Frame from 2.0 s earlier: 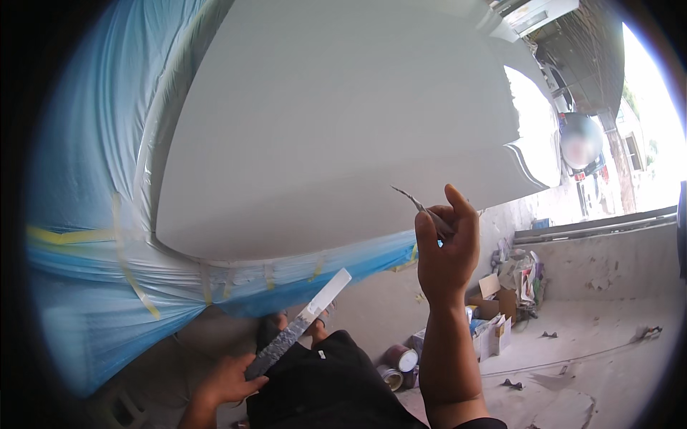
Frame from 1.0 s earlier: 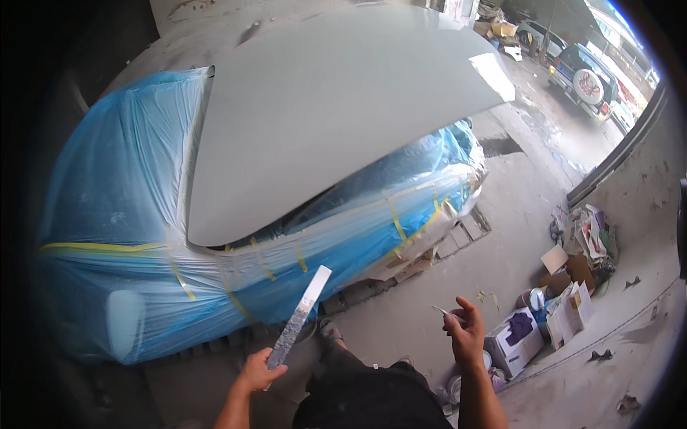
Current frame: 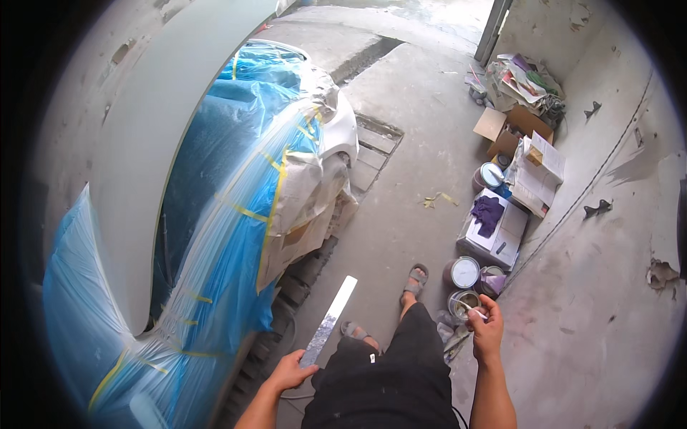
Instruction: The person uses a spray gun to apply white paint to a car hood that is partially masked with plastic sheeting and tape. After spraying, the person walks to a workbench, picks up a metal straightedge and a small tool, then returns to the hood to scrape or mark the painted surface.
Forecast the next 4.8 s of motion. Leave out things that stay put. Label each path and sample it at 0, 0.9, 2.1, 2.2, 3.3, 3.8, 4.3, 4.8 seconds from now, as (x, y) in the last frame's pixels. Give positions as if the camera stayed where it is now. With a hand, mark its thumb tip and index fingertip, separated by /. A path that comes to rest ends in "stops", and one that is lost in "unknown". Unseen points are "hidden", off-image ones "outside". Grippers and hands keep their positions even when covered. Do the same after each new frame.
long metal straightedge: (328, 323) (446, 181) (448, 51) (446, 50) (412, 23) (403, 20) (398, 20) (413, 44)
small curved tweezers: (471, 310) (528, 177) (492, 45) (489, 41) (430, 2) outside outside (394, 11)
left hand: (318, 367)/(310, 362) (441, 215)/(428, 213) (457, 70)/(448, 72) (455, 69)/(446, 71) (432, 33)/(423, 38) (425, 29)/(417, 34) (417, 25)/(411, 31) (434, 38)/(434, 45)
right hand: (471, 310)/(479, 296) (529, 174)/(532, 170) (494, 44)/(492, 40) (490, 41)/(489, 37) outside outside outside (395, 10)/(391, 9)

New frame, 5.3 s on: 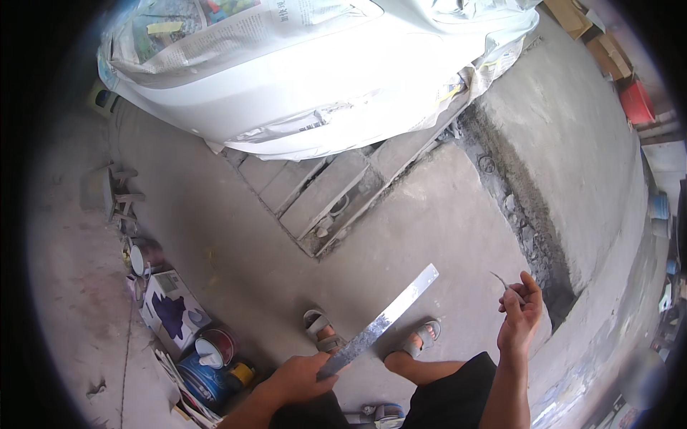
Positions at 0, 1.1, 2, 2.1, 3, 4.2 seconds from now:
long metal straightedge: (379, 325) (354, 262) (338, 268) (337, 269) (334, 268) (385, 243)
small curved tweezers: (508, 287) (462, 201) (432, 203) (424, 208) (410, 213) (533, 206)
left hand: (338, 379)/(332, 361) (327, 324)/(316, 309) (313, 326)/(303, 315) (311, 329)/(300, 318) (305, 329)/(294, 319) (340, 283)/(332, 272)
right hand: (511, 293)/(523, 275) (465, 203)/(469, 188) (433, 205)/(439, 185) (424, 211)/(428, 189) (412, 215)/(413, 195) (531, 203)/(540, 195)

